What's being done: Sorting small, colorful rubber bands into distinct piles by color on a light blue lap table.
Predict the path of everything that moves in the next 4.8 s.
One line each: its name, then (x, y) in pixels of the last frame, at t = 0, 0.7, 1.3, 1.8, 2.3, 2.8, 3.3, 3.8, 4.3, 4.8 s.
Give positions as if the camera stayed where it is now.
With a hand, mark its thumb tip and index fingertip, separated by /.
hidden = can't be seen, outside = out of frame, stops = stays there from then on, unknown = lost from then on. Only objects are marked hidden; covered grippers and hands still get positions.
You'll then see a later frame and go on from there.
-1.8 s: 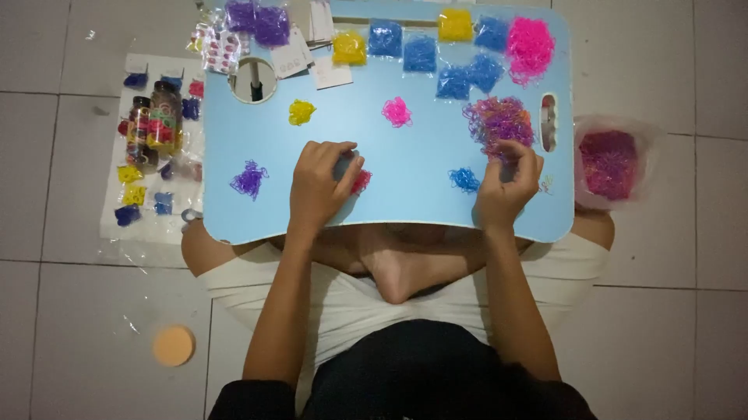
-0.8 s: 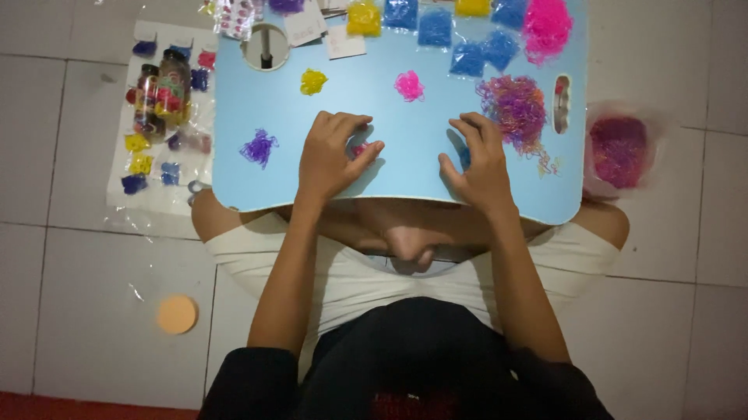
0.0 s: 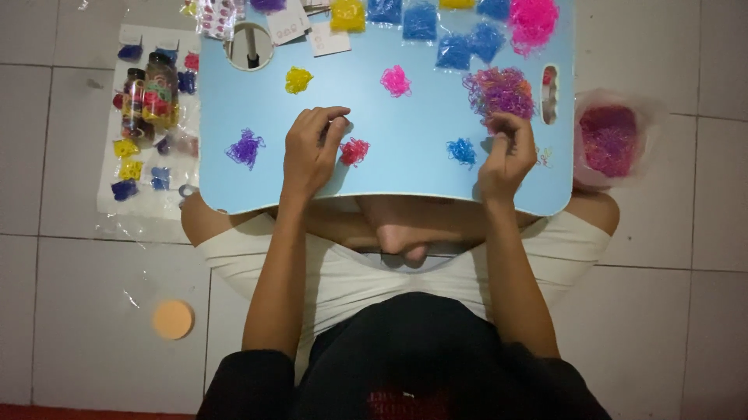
left hand: (340, 118)/(349, 112) (356, 130)/(355, 117) (372, 156)/(367, 143) (371, 154)/(367, 138) (362, 133)/(357, 112) (345, 126)/(349, 114) (350, 127)/(353, 121) (348, 125)/(351, 120) (347, 127)/(352, 118) (346, 134)/(354, 122)
right hand: (501, 135)/(492, 119) (491, 135)/(483, 125) (464, 142)/(460, 130) (509, 146)/(509, 138) (507, 149)/(508, 144) (517, 153)/(507, 146) (517, 164)/(522, 154) (507, 150)/(512, 146) (505, 144)/(509, 144) (410, 154)/(411, 158)

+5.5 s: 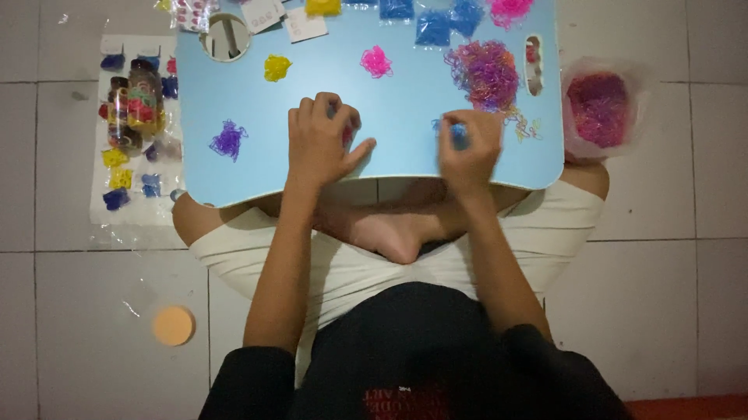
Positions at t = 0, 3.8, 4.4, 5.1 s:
light blue lap table: (367, 66) (371, 57) (368, 39) (365, 56)
right hand: (449, 119)/(444, 118) (540, 107)/(554, 93) (555, 82)/(581, 69) (575, 112)/(561, 98)

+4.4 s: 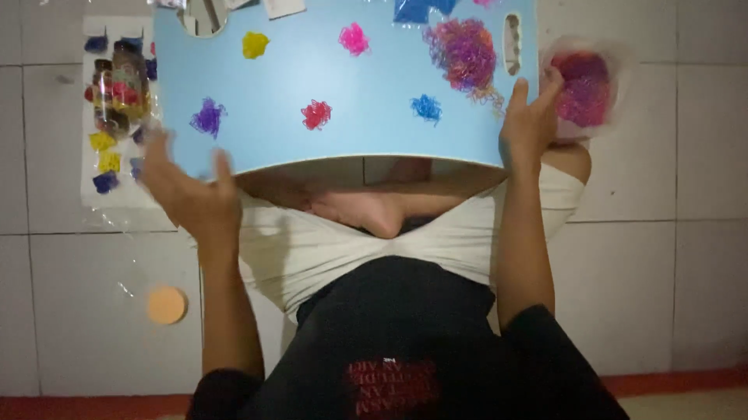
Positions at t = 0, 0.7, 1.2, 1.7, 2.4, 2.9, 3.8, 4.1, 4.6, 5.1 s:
light blue lap table: (346, 44) (344, 61) (342, 63) (354, 60) (347, 62) stops
left hand: (222, 155)/(174, 142) (186, 144)/(159, 141) (188, 142)/(161, 140) (231, 123)/(175, 112) (340, 123)/(335, 118) (319, 108)/(323, 99) (345, 132)/(336, 117) stops
right hand: (523, 85)/(548, 73) (543, 114)/(531, 101) (489, 153)/(500, 129) (462, 158)/(471, 144) (504, 149)/(510, 142) (509, 156)/(514, 142) (473, 117)/(476, 112) (461, 117)/(469, 112) (465, 107)/(473, 99) (470, 98)/(470, 97)

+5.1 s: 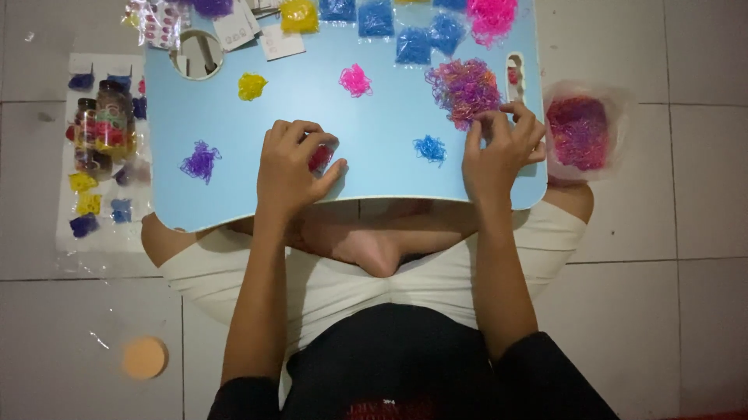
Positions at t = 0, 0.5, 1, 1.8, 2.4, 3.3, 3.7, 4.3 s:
left hand: (342, 158)/(333, 143) (344, 159)/(332, 143) (343, 157)/(337, 133) (288, 142)/(288, 143) (209, 155)/(181, 140) (310, 108)/(312, 105) (317, 112)/(318, 113) (318, 115)/(319, 112)
right hand: (479, 123)/(479, 123) (485, 119)/(484, 121) (386, 143)/(389, 134) (348, 145)/(346, 139) (351, 148)/(351, 140) (353, 151)/(353, 141) (446, 139)/(446, 132) (528, 146)/(527, 135)

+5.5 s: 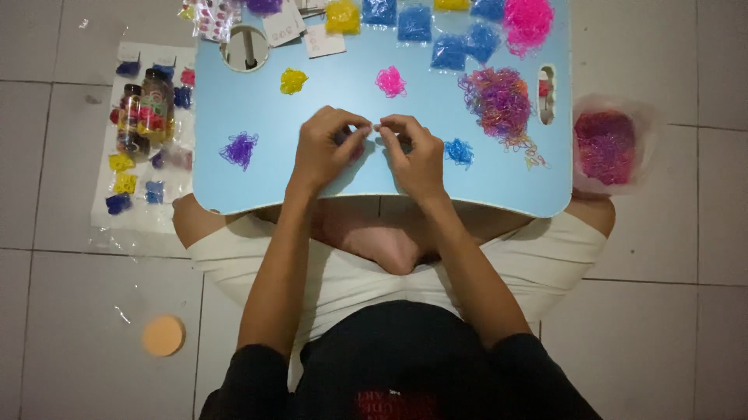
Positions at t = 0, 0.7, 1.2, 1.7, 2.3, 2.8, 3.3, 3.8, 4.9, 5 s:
left hand: (367, 126)/(367, 123) (342, 86)/(341, 79) (375, 63)/(376, 62) (377, 67)/(379, 64) (378, 69)/(380, 66) (402, 93)/(404, 79) (383, 74)/(385, 68) (384, 69)/(383, 57) stops
right hand: (381, 129)/(381, 125) (393, 134)/(389, 133) (404, 128)/(404, 123) (475, 75)/(476, 69) (477, 69)/(476, 67) (405, 82)/(412, 80) (501, 60)/(499, 56) (508, 128)/(507, 121) (493, 138)/(501, 126) (496, 139)/(503, 129)

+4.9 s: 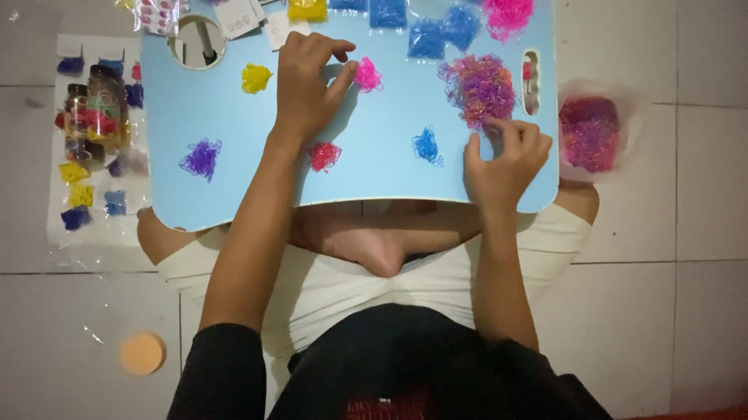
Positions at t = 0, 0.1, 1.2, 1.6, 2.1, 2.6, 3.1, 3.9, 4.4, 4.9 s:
right hand: (478, 135)/(487, 122) (482, 136)/(489, 125) (498, 128)/(494, 127) (497, 127)/(491, 129) (489, 132)/(490, 130) (490, 132)/(491, 132) (488, 137)/(486, 134) (486, 131)/(488, 127) (472, 133)/(471, 132) (428, 163)/(442, 137)

